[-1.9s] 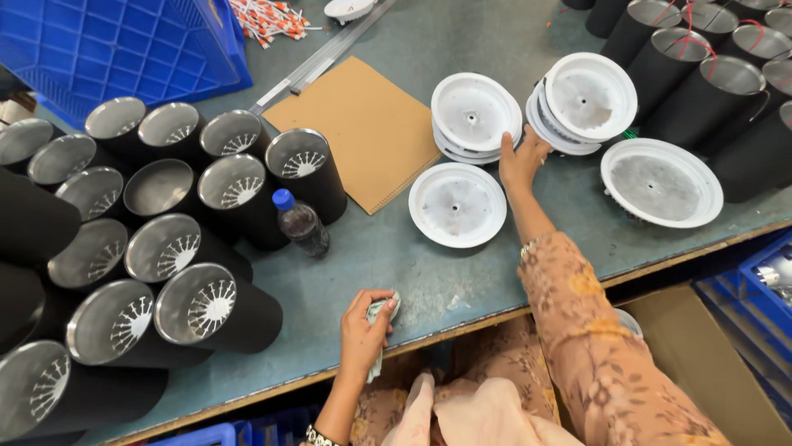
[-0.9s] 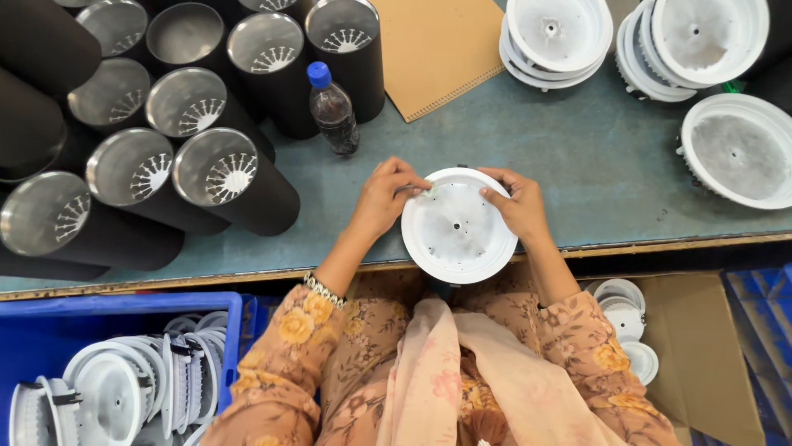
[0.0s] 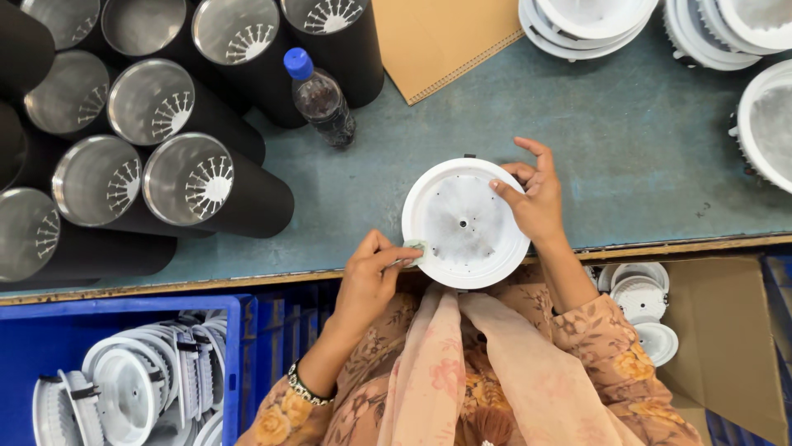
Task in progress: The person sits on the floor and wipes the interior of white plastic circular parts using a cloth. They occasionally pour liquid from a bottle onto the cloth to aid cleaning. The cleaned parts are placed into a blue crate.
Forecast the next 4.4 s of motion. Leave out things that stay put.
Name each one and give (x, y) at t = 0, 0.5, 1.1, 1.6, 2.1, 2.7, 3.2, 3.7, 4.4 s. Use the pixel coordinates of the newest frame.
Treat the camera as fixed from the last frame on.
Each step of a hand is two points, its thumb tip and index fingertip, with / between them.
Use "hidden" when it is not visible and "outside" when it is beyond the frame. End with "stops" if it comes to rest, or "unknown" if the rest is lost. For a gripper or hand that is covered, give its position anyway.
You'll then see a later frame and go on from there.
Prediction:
white round plastic housing: (465, 223) (462, 232) (463, 231) (465, 234) (469, 232) (469, 230) (468, 233) (463, 235) (483, 245)
small pale green cloth: (413, 253) (445, 175) (487, 283) (374, 246) (436, 278) (438, 281) (431, 278) (408, 232) (417, 293)
left hand: (396, 263)/(416, 251) (437, 176)/(448, 171) (476, 300)/(491, 292) (364, 252)/(372, 239) (418, 297)/(440, 280) (428, 304)/(448, 282) (424, 300)/(441, 279) (390, 244)/(417, 230) (418, 270)/(432, 250)
right hand: (491, 182)/(517, 141) (492, 186)/(512, 146) (491, 185)/(508, 150) (490, 184)/(506, 151) (491, 185)/(506, 151) (491, 183)/(505, 150) (491, 183)/(505, 149) (494, 183)/(506, 149) (556, 225)/(575, 173)

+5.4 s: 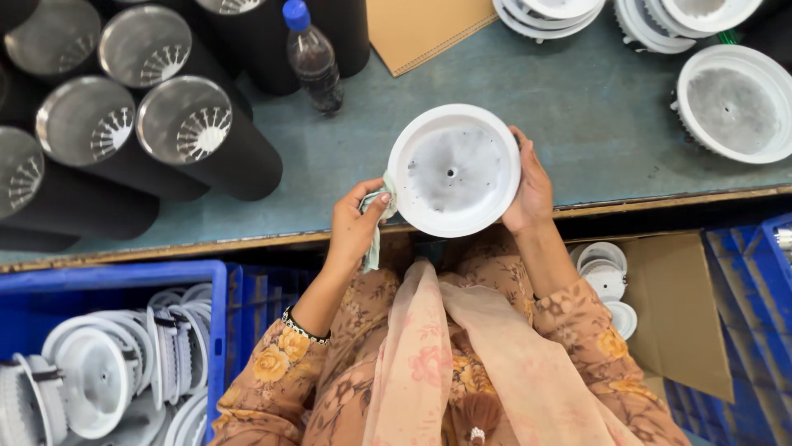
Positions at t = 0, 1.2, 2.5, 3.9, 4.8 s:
white round plastic housing: (453, 171) (455, 164) (460, 145) stops
small pale green cloth: (379, 213) (467, 223) (453, 209) (420, 163) (427, 167)
left hand: (388, 197)/(390, 183) (450, 230)/(468, 222) (444, 208)/(455, 202) (424, 163)/(428, 154) (430, 167)/(430, 160)
right hand: (530, 144)/(506, 131) (494, 137)/(485, 132) (519, 129)/(498, 129) (476, 244)/(478, 240) (456, 191)/(460, 187)

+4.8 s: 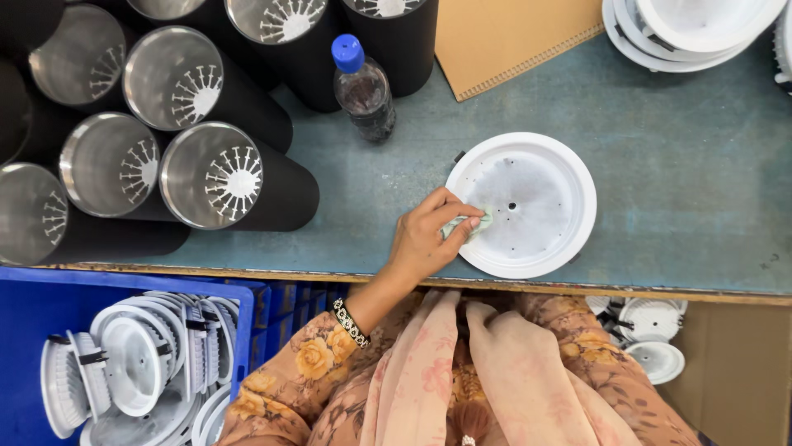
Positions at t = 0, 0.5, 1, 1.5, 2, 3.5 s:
white round plastic housing: (519, 204) (519, 204) (518, 189) (516, 192) (508, 183) (518, 205)
small pale green cloth: (473, 222) (466, 220) (443, 204) (473, 150) (469, 157) (477, 304)
left hand: (476, 222)/(478, 214) (466, 219)/(470, 210) (447, 202)/(449, 188) (469, 145)/(478, 142) (465, 161)/(472, 151) (459, 305)/(476, 302)
right hand: (502, 216)/(507, 211) (459, 316)/(458, 307) (567, 194)/(585, 163) (569, 203)/(582, 164) (566, 185)/(574, 159) (573, 199)/(580, 175)

